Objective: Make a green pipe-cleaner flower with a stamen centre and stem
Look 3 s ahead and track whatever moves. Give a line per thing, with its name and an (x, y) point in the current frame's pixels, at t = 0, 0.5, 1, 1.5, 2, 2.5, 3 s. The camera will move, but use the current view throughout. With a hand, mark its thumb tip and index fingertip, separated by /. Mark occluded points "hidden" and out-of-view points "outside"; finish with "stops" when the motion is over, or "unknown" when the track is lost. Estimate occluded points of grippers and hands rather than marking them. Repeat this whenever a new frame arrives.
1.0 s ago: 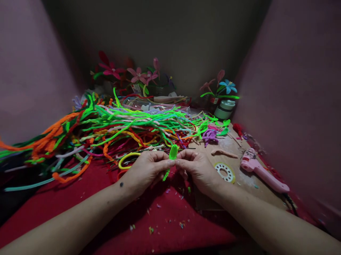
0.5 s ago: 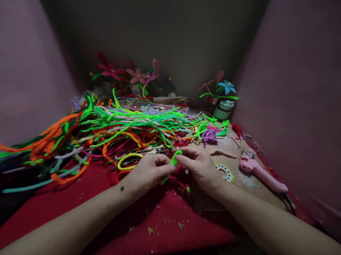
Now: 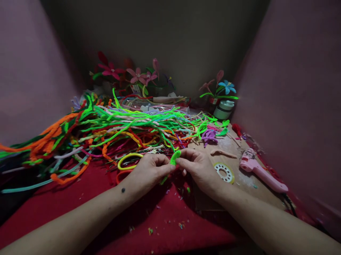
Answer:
green pipe-cleaner leaf sprig: (174, 158) (177, 155) (181, 154) (182, 153) (172, 131) (203, 121) (203, 124)
left hand: (179, 165)/(170, 174) (177, 167)/(172, 175) (179, 165)/(173, 174) (177, 165)/(172, 171) (173, 140)/(168, 143) (200, 127)/(198, 129) (199, 129)/(199, 131)
right hand: (175, 160)/(175, 162) (175, 159)/(175, 167) (175, 159)/(176, 167) (176, 156)/(177, 166) (170, 166)/(175, 177) (154, 193)/(160, 193) (153, 192)/(161, 192)

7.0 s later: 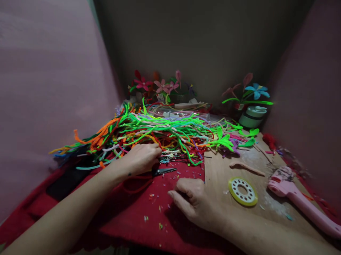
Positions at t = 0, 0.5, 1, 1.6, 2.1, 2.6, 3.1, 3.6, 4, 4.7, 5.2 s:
small bunch of flower stamens: hidden hidden hidden hidden hidden (176, 156) (185, 162) (186, 164) (184, 162) (189, 159) (191, 157)
left hand: (158, 158)/(156, 160) (152, 157)/(153, 158) (151, 152)/(149, 157) (149, 152)/(147, 156) (154, 156)/(154, 159) (157, 155)/(157, 157) (185, 158)/(185, 165) (186, 163)/(186, 173) (185, 166)/(180, 172) (184, 168)/(180, 173) (180, 163)/(175, 167)
right hand: (172, 193)/(183, 204) (172, 192)/(185, 202) (173, 191)/(185, 202) (174, 188)/(184, 200) (175, 166)/(171, 164) (177, 155)/(179, 160) (188, 158)/(191, 158) (187, 162)/(188, 162) (183, 165)/(184, 159) (191, 158)/(193, 155) (191, 159)/(195, 157)

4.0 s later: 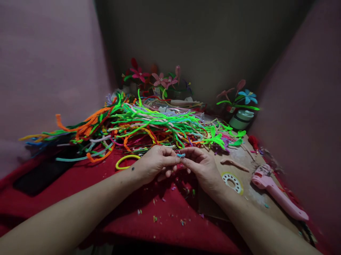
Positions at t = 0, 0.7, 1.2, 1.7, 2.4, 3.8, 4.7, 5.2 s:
small bunch of flower stamens: (181, 157) (186, 153) (188, 152) (174, 171) (167, 154) (174, 159) (172, 159) (176, 162)
left hand: (182, 160)/(177, 166) (181, 162)/(176, 167) (177, 157)/(173, 160) (162, 136)/(158, 139) (169, 149)/(166, 153) (159, 154)/(160, 153) (172, 151)/(169, 153) (175, 158)/(175, 161)
right hand: (181, 159)/(181, 154) (188, 152)/(189, 150) (188, 154)/(191, 152) (173, 175)/(173, 175) (168, 155)/(164, 153) (176, 157)/(173, 160) (173, 160)/(171, 165) (177, 157)/(175, 158)

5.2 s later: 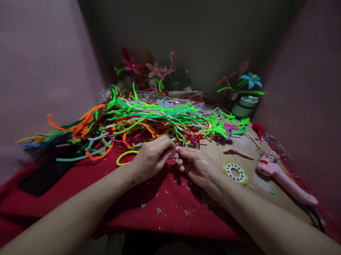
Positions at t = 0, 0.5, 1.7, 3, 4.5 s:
right hand: (177, 150)/(176, 150) (176, 150)/(174, 150) (178, 147)/(176, 149) (173, 156)/(173, 161) (175, 157)/(174, 161)

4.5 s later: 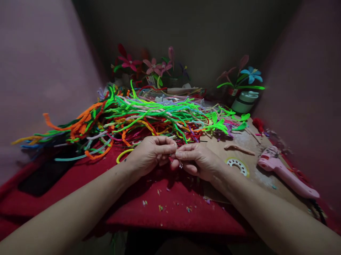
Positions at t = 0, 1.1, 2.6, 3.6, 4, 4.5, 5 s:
small bunch of flower stamens: (178, 157) (182, 151) (177, 149) (178, 154) (180, 150) (182, 145) (184, 142)
left hand: (177, 146)/(173, 148) (164, 144)/(161, 148) (178, 147)/(177, 149) (159, 137)/(157, 137) (155, 140)/(155, 144) (154, 137)/(154, 139) (160, 142)/(161, 143)
right hand: (176, 154)/(174, 158) (180, 146)/(177, 146) (177, 147)/(175, 152) (176, 153)/(177, 156) (179, 151)/(177, 153) (182, 150)/(180, 149) (184, 146)/(183, 146)

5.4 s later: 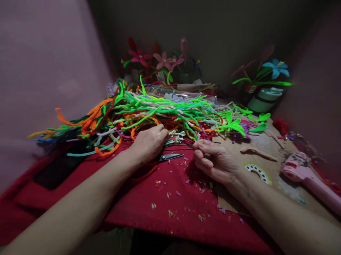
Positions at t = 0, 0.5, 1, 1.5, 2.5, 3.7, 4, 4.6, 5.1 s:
small bunch of flower stamens: (198, 144) (198, 144) (198, 146) (198, 146) (194, 148) (188, 155) (182, 167) (178, 171) (177, 171)
left hand: (166, 137)/(165, 139) (160, 133)/(162, 135) (157, 145)/(157, 147) (157, 139)/(157, 141) (196, 147)/(199, 144) (187, 149)/(187, 151) (161, 137)/(161, 135) (161, 142)/(163, 144) (154, 127)/(159, 127)
right hand: (198, 147)/(196, 146) (197, 147)/(195, 147) (196, 148)/(195, 148) (196, 148)/(194, 148) (193, 149)/(192, 153) (185, 164)/(189, 168) (181, 172)/(184, 179) (178, 176)/(180, 183) (178, 177)/(180, 183)

